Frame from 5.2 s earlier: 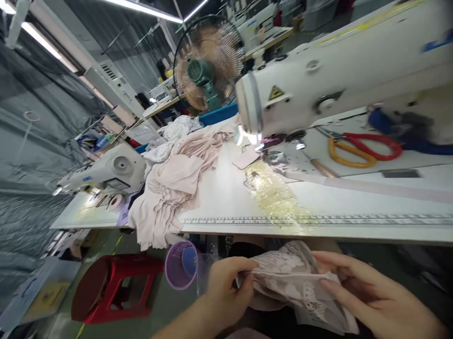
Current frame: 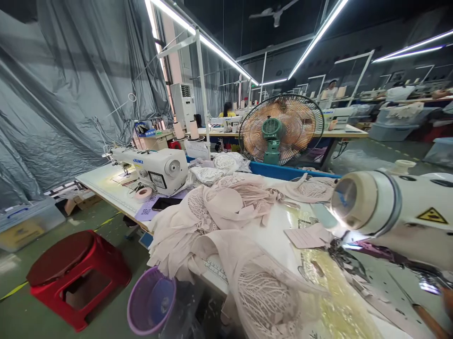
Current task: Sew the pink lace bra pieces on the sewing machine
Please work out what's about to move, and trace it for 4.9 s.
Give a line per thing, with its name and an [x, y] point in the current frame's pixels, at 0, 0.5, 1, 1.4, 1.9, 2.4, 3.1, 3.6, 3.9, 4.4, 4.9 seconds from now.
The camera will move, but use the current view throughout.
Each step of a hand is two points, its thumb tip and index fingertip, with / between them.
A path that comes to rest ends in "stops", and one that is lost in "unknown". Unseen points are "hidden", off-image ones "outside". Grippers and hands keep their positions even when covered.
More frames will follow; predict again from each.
pink lace bra: hidden hidden [301, 303] [297, 291] [285, 282] [286, 274] [288, 277] stops

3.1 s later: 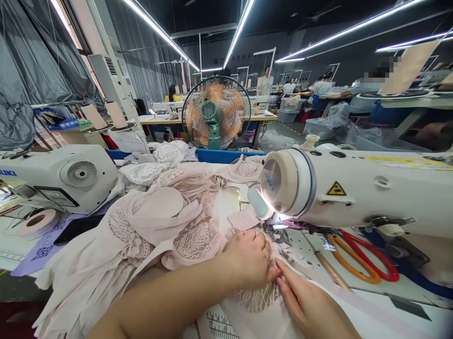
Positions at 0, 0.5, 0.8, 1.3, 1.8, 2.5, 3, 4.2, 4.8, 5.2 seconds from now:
pink lace bra: [234, 273] [235, 276] [235, 276] [234, 276] [234, 275] [235, 275] [233, 273] [243, 249] [245, 243] [246, 241]
left hand: [283, 272]/[269, 244] [282, 271]/[268, 250] [282, 267]/[270, 246] [282, 266]/[268, 251] [282, 265]/[271, 242] [276, 272]/[270, 255] [279, 270]/[268, 246] [236, 263]/[243, 253] [234, 261]/[242, 250] [232, 257]/[241, 245]
right hand: [281, 277]/[272, 261] [284, 279]/[273, 265] [282, 275]/[273, 262] [282, 274]/[273, 262] [281, 271]/[271, 261] [282, 271]/[276, 256] [284, 266]/[277, 252] [281, 267]/[271, 252] [287, 271]/[271, 263] [286, 266]/[277, 274]

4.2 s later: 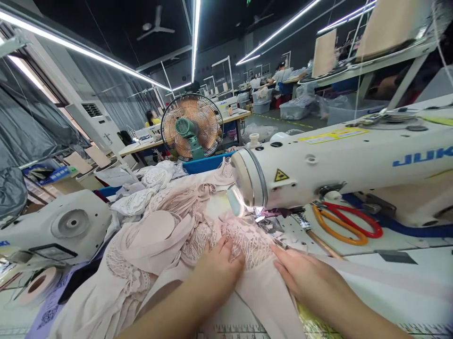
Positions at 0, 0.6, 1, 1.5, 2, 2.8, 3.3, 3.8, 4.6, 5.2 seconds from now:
pink lace bra: [242, 252] [241, 245] [241, 243] [240, 239] [242, 238] [237, 241] [240, 237] [236, 234] [230, 232] [225, 229]
left hand: [237, 269]/[242, 257] [235, 267]/[241, 254] [232, 263]/[239, 249] [233, 243]/[241, 239] [235, 239]/[242, 235] [259, 278]/[258, 266] [276, 302]/[260, 260] [251, 267]/[252, 243] [254, 241]/[257, 233] [268, 270]/[272, 255]
right hand: [279, 259]/[269, 247] [284, 262]/[271, 258] [281, 258]/[278, 268] [288, 264]/[267, 241] [291, 262]/[266, 244] unknown

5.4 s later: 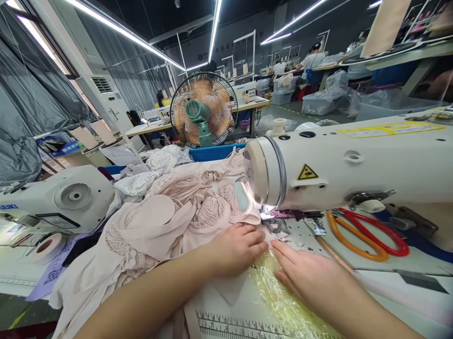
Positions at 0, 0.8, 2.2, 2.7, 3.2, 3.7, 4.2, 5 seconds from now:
pink lace bra: [224, 218] [221, 218] [220, 201] [225, 175] [218, 179] stops
pink lace bra: [156, 218] [156, 218] [156, 218] [156, 218] [164, 229] [151, 229] outside [237, 301]
left hand: [260, 256]/[268, 245] [256, 243]/[263, 236] [252, 223]/[240, 206] [230, 172]/[234, 170] [156, 209]/[157, 206] [104, 246]/[108, 224] outside outside
right hand: [284, 261]/[274, 248] [288, 287]/[280, 264] unknown

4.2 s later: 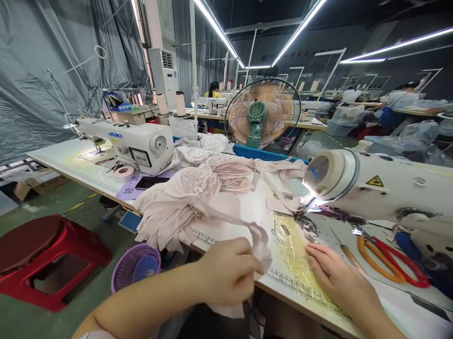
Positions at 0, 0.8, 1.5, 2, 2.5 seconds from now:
pink lace bra: [237, 252] [265, 252] [271, 255] [268, 248] [268, 247]
left hand: [248, 272]/[264, 276] [324, 290]/[325, 280] [289, 212]/[294, 209] [262, 186]/[267, 183] [277, 205]/[276, 200]
right hand: [310, 258]/[304, 252] [310, 277]/[295, 257] [305, 274]/[296, 257] [304, 276]/[294, 256] [304, 272]/[294, 255]

